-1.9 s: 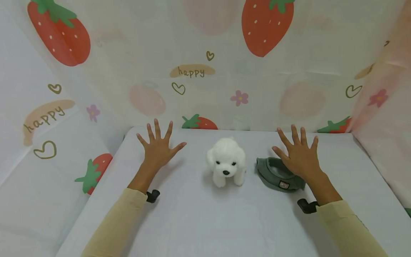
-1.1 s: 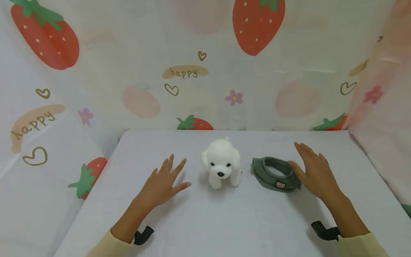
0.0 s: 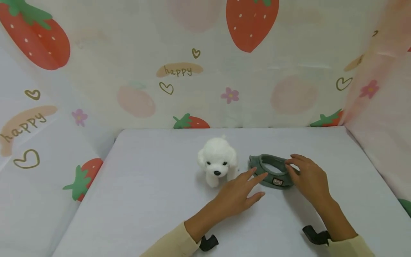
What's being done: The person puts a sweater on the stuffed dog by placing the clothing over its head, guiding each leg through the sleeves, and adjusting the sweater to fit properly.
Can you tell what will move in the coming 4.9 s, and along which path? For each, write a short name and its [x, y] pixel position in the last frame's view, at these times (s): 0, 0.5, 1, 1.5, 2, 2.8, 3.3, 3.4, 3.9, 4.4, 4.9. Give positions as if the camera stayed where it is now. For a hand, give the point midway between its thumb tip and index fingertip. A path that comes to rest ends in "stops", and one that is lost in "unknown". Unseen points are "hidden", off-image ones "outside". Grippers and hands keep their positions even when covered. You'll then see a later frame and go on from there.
small green sweater: [272, 172] [275, 173] [276, 173] [281, 166] [265, 155] [222, 149] [219, 152] stops
left hand: [259, 179] [260, 160] [260, 160] [267, 158] [250, 149] [206, 140] [200, 143] [199, 143] [183, 130] [197, 148] [197, 156]
right hand: [278, 164] [277, 165] [280, 167] [285, 159] [274, 148] [234, 137] [232, 131] [246, 131] [237, 150] [235, 149] [236, 157]

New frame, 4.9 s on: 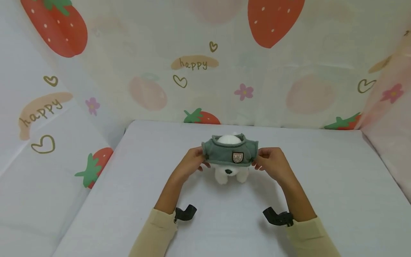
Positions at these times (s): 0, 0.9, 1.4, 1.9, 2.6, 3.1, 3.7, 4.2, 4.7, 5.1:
white stuffed dog: [231, 168] [231, 168] [231, 168] [231, 168] [229, 154] [232, 157] stops
small green sweater: [230, 153] [230, 153] [230, 166] [230, 165] [231, 165] [231, 170] [232, 174] [231, 169] [230, 169] [231, 174]
left hand: [207, 152] [215, 162] [214, 169] [199, 150] [218, 146] [215, 150] [216, 156] [208, 152] [228, 179] [228, 187]
right hand: [248, 156] [236, 168] [236, 181] [240, 169] [238, 146] [242, 150] [244, 155] [244, 144] [230, 146] [231, 145]

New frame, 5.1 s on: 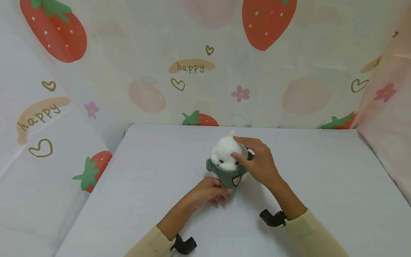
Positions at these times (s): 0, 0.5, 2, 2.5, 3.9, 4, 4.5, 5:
white stuffed dog: [227, 157] [229, 159] [228, 159] [228, 159] [240, 170] [240, 170] [242, 172] [242, 173]
small green sweater: [229, 175] [231, 177] [231, 176] [231, 176] [245, 157] [245, 157] [241, 156] [239, 156]
left hand: [226, 188] [216, 180] [211, 151] [212, 154] [222, 151] [220, 150] [220, 155] [221, 158]
right hand: [229, 145] [240, 141] [242, 151] [234, 154] [247, 159] [249, 157] [235, 153] [233, 154]

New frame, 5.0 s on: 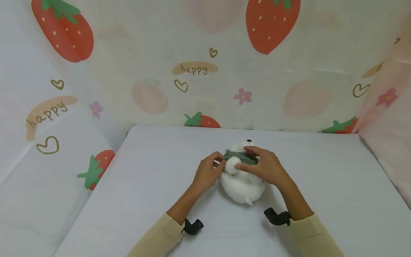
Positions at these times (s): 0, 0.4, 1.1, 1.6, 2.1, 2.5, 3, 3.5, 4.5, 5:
small green sweater: [240, 158] [237, 157] [236, 159] [239, 160] [234, 163] [234, 166] [234, 166] [235, 167] [240, 161] [237, 161]
left hand: [223, 159] [222, 158] [226, 166] [222, 153] [225, 155] [224, 156] [225, 158] [226, 160] [231, 161] [232, 162]
right hand: [235, 155] [232, 155] [234, 156] [234, 155] [227, 153] [231, 154] [231, 155] [228, 156] [240, 151] [243, 164]

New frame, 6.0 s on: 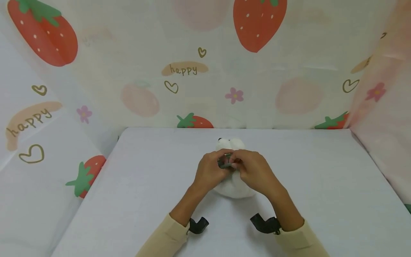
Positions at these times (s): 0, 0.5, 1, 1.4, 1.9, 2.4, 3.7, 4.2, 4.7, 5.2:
small green sweater: [226, 161] [234, 159] [232, 158] [231, 160] [234, 161] [237, 160] [241, 163] [239, 162] [233, 162] [233, 162]
left hand: [229, 158] [228, 155] [222, 161] [217, 165] [229, 166] [234, 163] [233, 161] [231, 164] [209, 163] [220, 164]
right hand: [228, 163] [230, 148] [236, 152] [240, 153] [238, 150] [242, 150] [242, 155] [240, 157] [242, 157] [242, 160]

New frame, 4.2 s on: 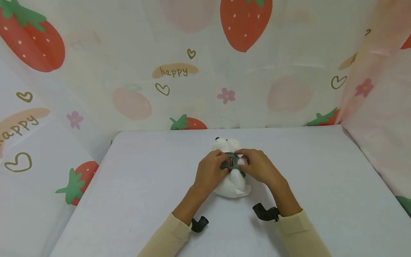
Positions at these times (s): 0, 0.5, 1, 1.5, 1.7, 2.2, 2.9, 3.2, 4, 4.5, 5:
left hand: [225, 164] [202, 164] [213, 164] [212, 151] [213, 155] [217, 159] [211, 157] [217, 156] [222, 170] [215, 173] [215, 175]
right hand: [233, 157] [235, 157] [235, 160] [238, 161] [238, 159] [239, 157] [240, 160] [242, 160] [232, 166] [239, 169] [236, 170]

